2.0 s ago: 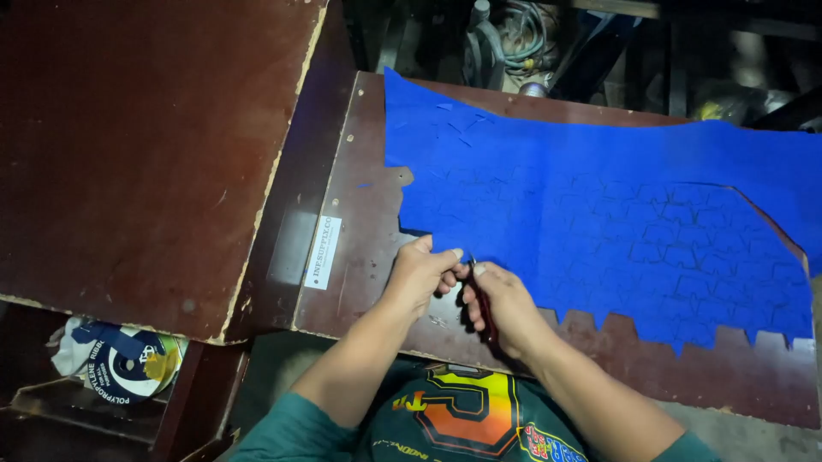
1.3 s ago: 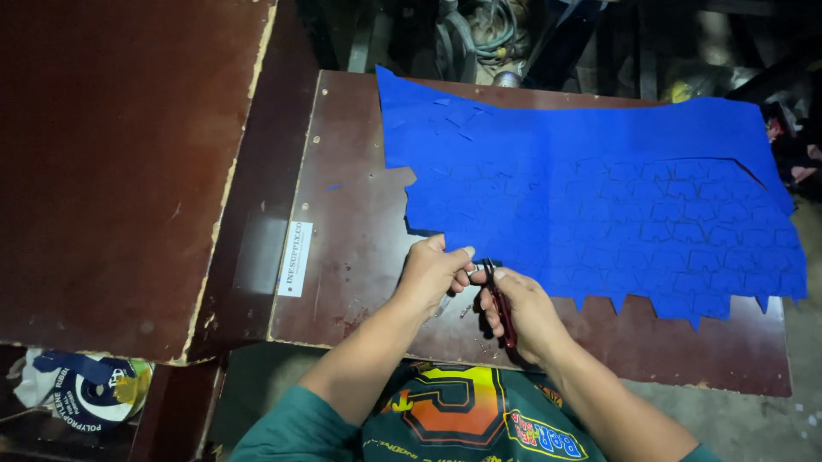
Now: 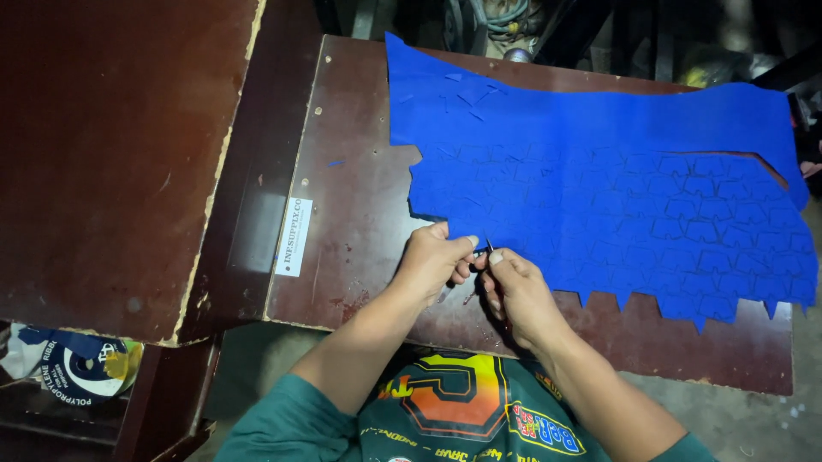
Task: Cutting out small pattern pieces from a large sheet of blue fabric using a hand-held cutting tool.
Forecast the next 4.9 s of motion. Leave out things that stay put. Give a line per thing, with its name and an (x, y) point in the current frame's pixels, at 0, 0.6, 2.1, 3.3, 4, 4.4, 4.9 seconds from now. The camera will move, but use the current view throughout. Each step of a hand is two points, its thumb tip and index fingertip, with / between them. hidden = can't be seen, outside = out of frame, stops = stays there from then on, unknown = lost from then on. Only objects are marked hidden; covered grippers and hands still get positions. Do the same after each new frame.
large blue fabric sheet: (588, 193) (588, 192) (582, 194) (574, 199) (562, 200) (563, 198) (571, 202)
red-handled thread snips: (495, 276) (495, 275) (493, 269) (509, 259) (482, 261) stops
left hand: (471, 244)/(473, 252) (474, 244)/(474, 252) (475, 247)/(474, 256) (456, 251)/(456, 269) (445, 251)/(451, 260) (448, 251)/(445, 251) (449, 249)/(435, 244)
right hand: (492, 256)/(476, 265) (492, 253)/(476, 259) (487, 248)/(474, 259) (509, 252)/(491, 250) (481, 254)/(475, 276) (482, 256)/(472, 274) (486, 257)/(482, 280)

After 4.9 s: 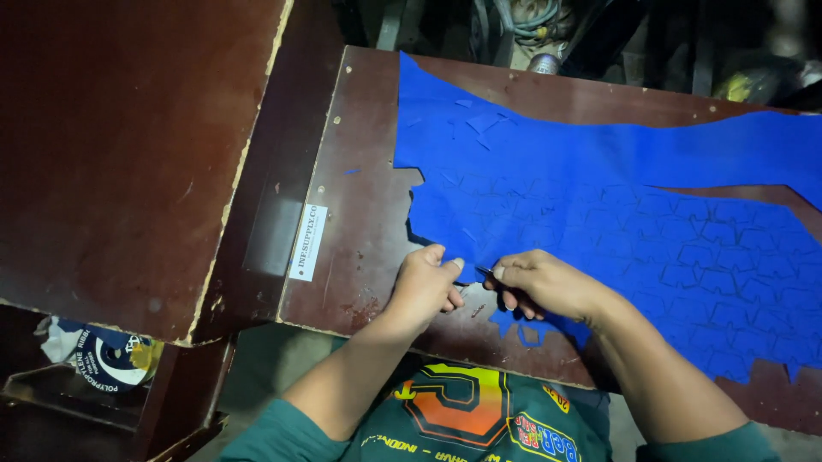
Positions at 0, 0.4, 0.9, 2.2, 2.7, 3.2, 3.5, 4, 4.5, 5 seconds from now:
large blue fabric sheet: (588, 218) (585, 219) (606, 247) (598, 233) (594, 232) (590, 230) stops
red-handled thread snips: (497, 277) (492, 273) (511, 277) (508, 270) (500, 258) (495, 253) (492, 249) stops
left hand: (460, 261)/(447, 254) (460, 259)/(459, 268) (473, 252)/(470, 252) (471, 231)/(476, 225) (471, 237)/(474, 230) (470, 237)/(475, 229) (471, 238)/(474, 230) (471, 238)/(474, 230) (461, 231)/(466, 229) (462, 231)/(466, 230)
right hand: (497, 271)/(491, 294) (493, 268)/(487, 287) (507, 268)/(494, 282) (497, 249)/(487, 265) (493, 246)/(484, 261) stops

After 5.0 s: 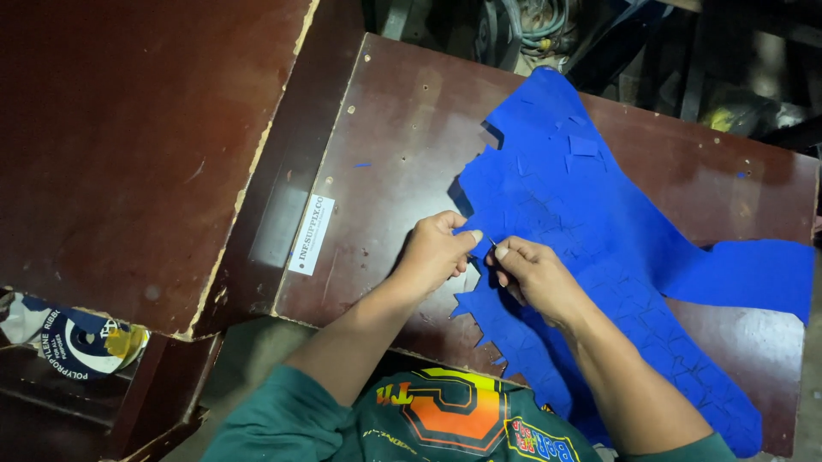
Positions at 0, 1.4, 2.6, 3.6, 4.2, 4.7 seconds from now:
red-handled thread snips: (498, 255) (493, 256) (487, 243) stops
right hand: (498, 251)/(492, 266) (491, 251)/(481, 268) (486, 240)/(483, 260) stops

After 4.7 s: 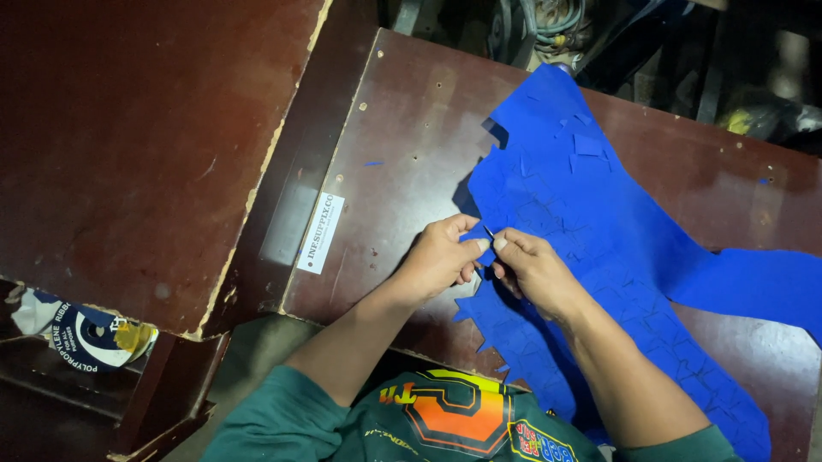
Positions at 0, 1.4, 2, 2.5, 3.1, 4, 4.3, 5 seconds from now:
large blue fabric sheet: (600, 250) (602, 251) (603, 255) (628, 261) (641, 267) stops
red-handled thread snips: (495, 244) (492, 241) (544, 261) (572, 256) (601, 266) (579, 298) (572, 296) (585, 261)
small blue fabric pattern piece: (478, 239) (467, 241) (474, 202) (526, 241) (555, 260) (553, 248) (555, 252) (552, 255)
left hand: (482, 246)/(486, 237) (468, 247)/(469, 226) (468, 198)/(468, 196) (512, 244)/(507, 236) (543, 250)/(548, 242) (545, 254)/(540, 247) (542, 255)/(540, 249) (542, 247)/(541, 251)
right hand: (495, 241)/(489, 259) (494, 239)/(485, 253) (531, 273)/(550, 267) (560, 267)/(565, 247) (571, 262)/(572, 267) (590, 283)/(573, 269) (577, 281)/(559, 267) (561, 266)/(567, 246)

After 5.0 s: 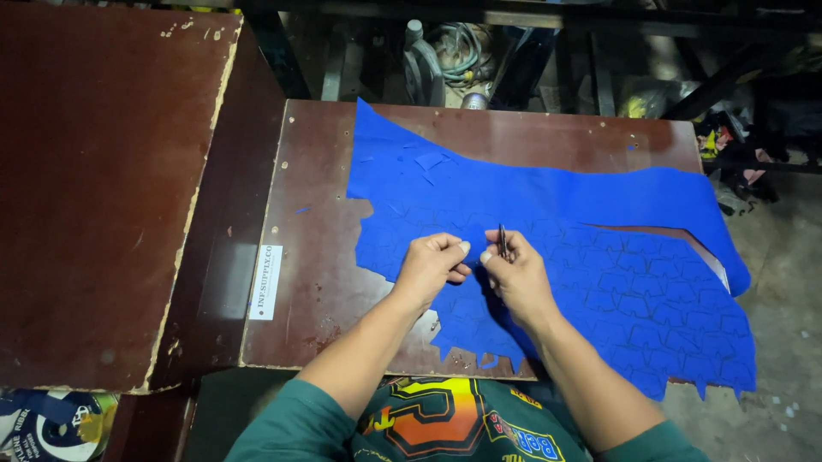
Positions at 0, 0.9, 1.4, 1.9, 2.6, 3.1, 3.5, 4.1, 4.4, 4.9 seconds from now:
red-handled thread snips: (502, 248) (494, 286) (487, 279) stops
right hand: (483, 257)/(485, 239) (494, 267)/(474, 261) (487, 263)/(468, 264) stops

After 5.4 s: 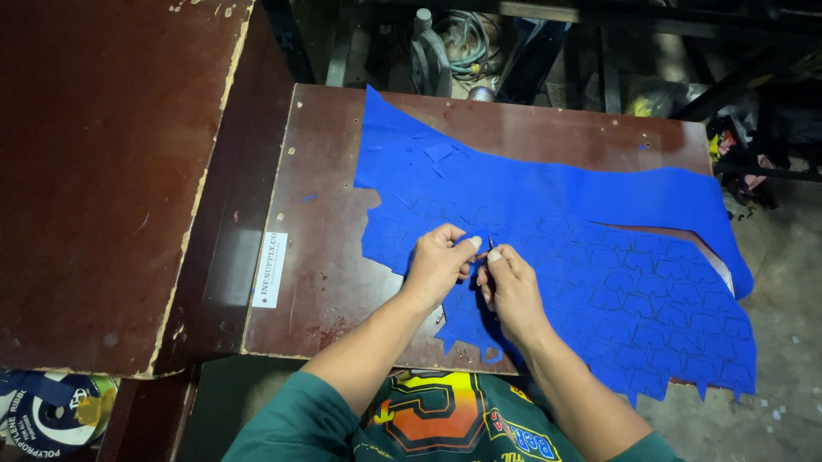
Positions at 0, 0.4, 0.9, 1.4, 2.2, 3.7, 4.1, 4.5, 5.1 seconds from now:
red-handled thread snips: (492, 268) (492, 267) (492, 264) (492, 265) (492, 264) (520, 248) (505, 288) (491, 285) (490, 274)
left hand: (476, 245)/(475, 247) (476, 246)/(475, 249) (476, 246)/(475, 249) (453, 219)/(470, 239) (475, 243)/(476, 249) (483, 254)/(477, 251) (470, 241)/(469, 245) (471, 240)/(469, 245) (466, 233)/(464, 240)
right hand: (492, 252)/(477, 261) (491, 248)/(478, 268) (491, 247)/(480, 266) (491, 247)/(479, 268) (490, 247)/(480, 268) (498, 245)/(508, 235) (507, 268)/(489, 259) (492, 264)/(472, 262) (494, 257)/(473, 251)

